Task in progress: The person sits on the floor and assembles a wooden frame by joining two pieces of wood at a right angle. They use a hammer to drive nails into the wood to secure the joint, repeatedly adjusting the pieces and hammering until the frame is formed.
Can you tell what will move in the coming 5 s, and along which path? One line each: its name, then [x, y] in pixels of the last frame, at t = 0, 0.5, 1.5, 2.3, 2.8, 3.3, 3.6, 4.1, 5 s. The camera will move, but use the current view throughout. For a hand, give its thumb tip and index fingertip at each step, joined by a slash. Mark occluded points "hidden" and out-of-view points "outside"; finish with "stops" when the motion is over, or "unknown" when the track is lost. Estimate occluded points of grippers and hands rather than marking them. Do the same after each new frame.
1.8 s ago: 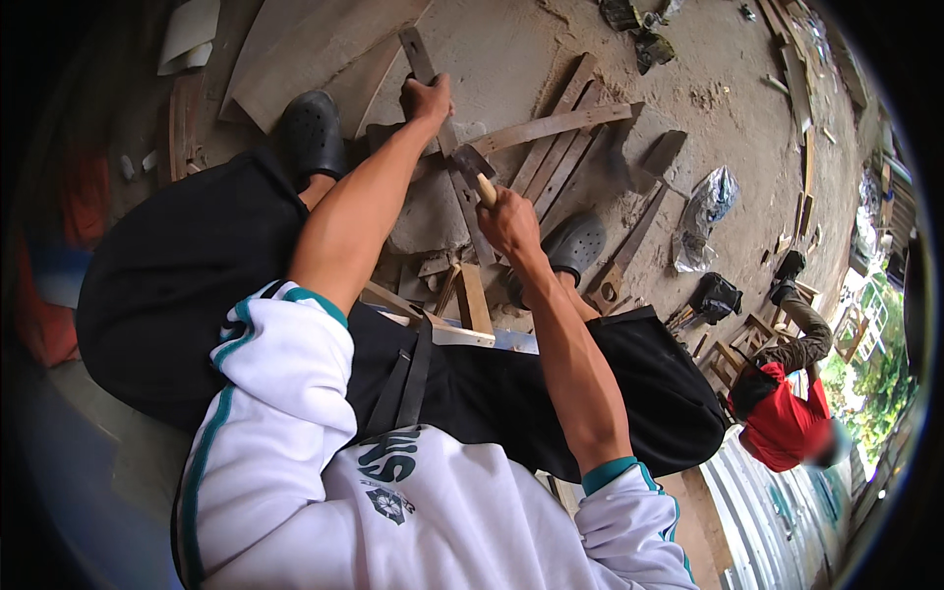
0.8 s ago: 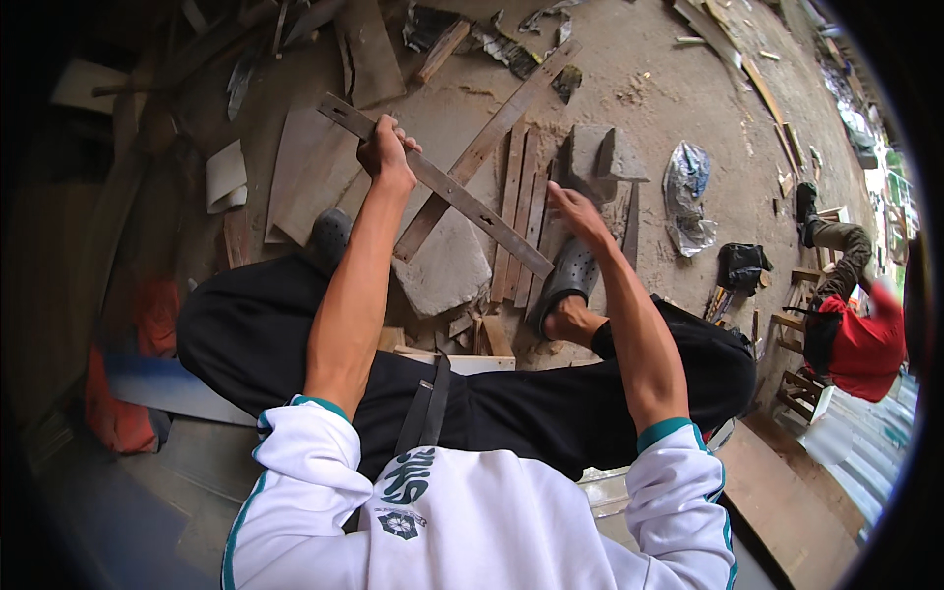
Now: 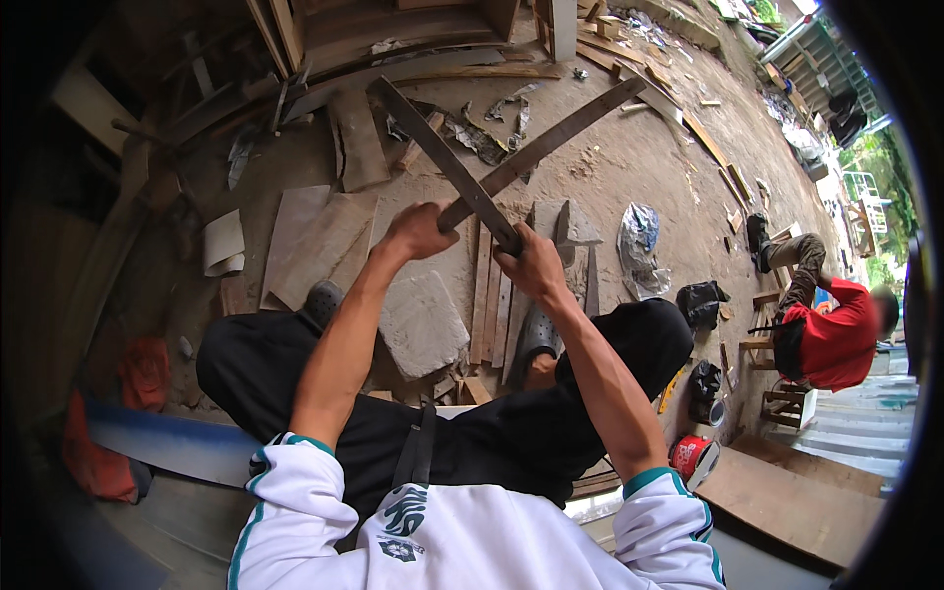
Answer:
cross-shaped wooden frame: [476, 196] [468, 209] [449, 212] [433, 213] [436, 214] [436, 217] [438, 214] [436, 211] [436, 221]
left hand: [452, 234]/[449, 215] [443, 243]/[440, 224] [424, 244]/[420, 223] [410, 229]/[395, 210] [439, 251]/[422, 245] [442, 232]/[429, 234] [439, 231]/[421, 224] [441, 233]/[420, 221] [460, 265]/[440, 244]
right hand: [499, 257]/[511, 236] [494, 262]/[506, 247] [473, 260]/[485, 243] [560, 184]/[556, 180] [493, 243]/[504, 231] [483, 260]/[494, 241] [479, 273]/[495, 242] [519, 288]/[528, 254] [524, 276]/[523, 248]

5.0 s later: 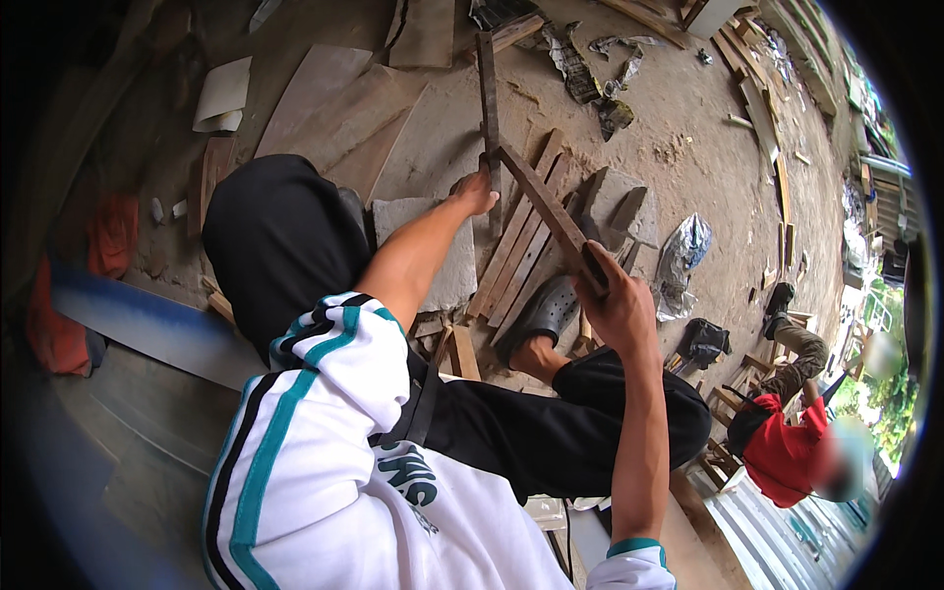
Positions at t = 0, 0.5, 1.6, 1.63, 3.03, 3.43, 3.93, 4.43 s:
left hand: [496, 197]/[482, 162] [491, 196]/[478, 162] [494, 198]/[483, 191] [495, 198]/[482, 189] [493, 198]/[479, 187] [493, 197]/[478, 185] [493, 199]/[468, 153] [460, 137]/[449, 80]
right hand: [581, 282]/[594, 246] [572, 280]/[586, 245] [586, 297]/[593, 239] [586, 297]/[593, 239] [580, 304]/[588, 243] [575, 310]/[585, 244] [579, 286]/[587, 238] [614, 242]/[615, 208]

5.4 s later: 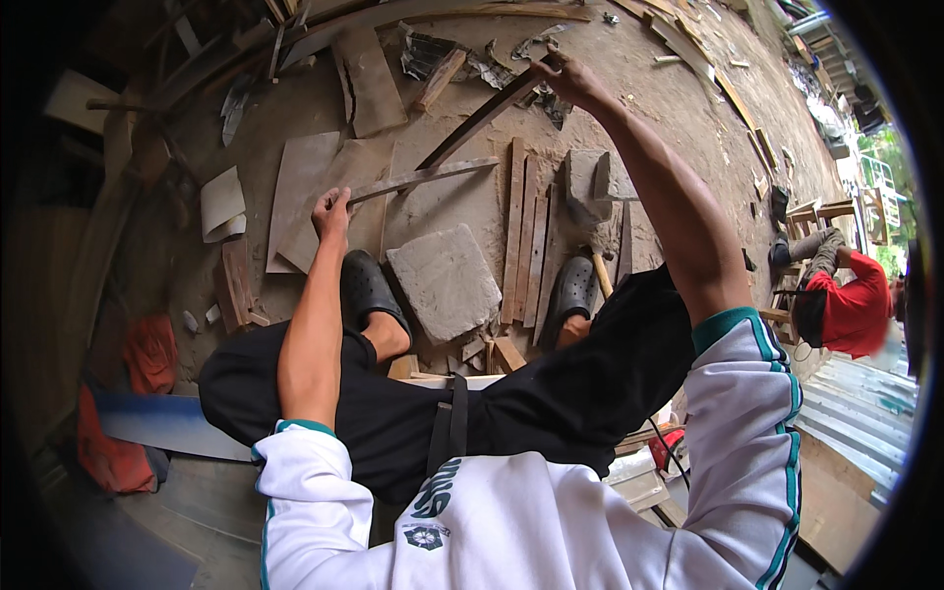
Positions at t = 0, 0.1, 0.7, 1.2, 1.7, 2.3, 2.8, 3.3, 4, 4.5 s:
right hand: [535, 64]/[543, 46] [536, 58]/[544, 46] [548, 65]/[552, 63] [548, 63]/[551, 61] [549, 62]/[549, 62] [551, 58]/[552, 58] [552, 58]/[553, 58] [558, 81]/[554, 54] [553, 89]/[557, 57] [554, 91]/[556, 54]

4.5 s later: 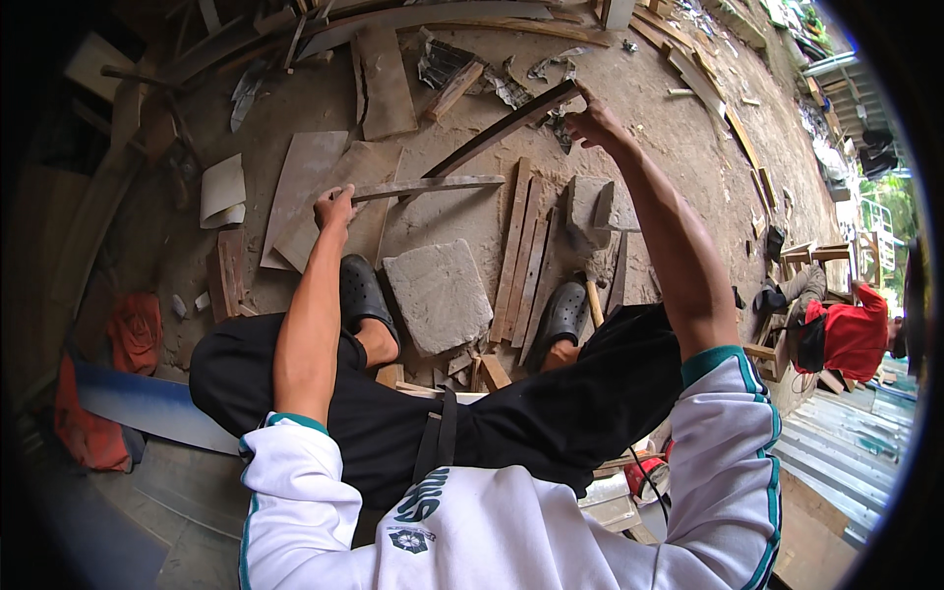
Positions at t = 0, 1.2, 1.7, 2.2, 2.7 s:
cross-shaped wooden frame: [417, 186] [414, 183] [475, 220] [461, 226] [443, 265]
left hand: [352, 184]/[343, 188] [334, 168]/[325, 175] [425, 166]/[431, 173] [471, 231]/[456, 234] [450, 262]/[429, 276]
right hand: [570, 118]/[578, 81] [574, 125]/[579, 118] [728, 113]/[709, 127] [632, 175]/[640, 187] [474, 329]/[491, 317]

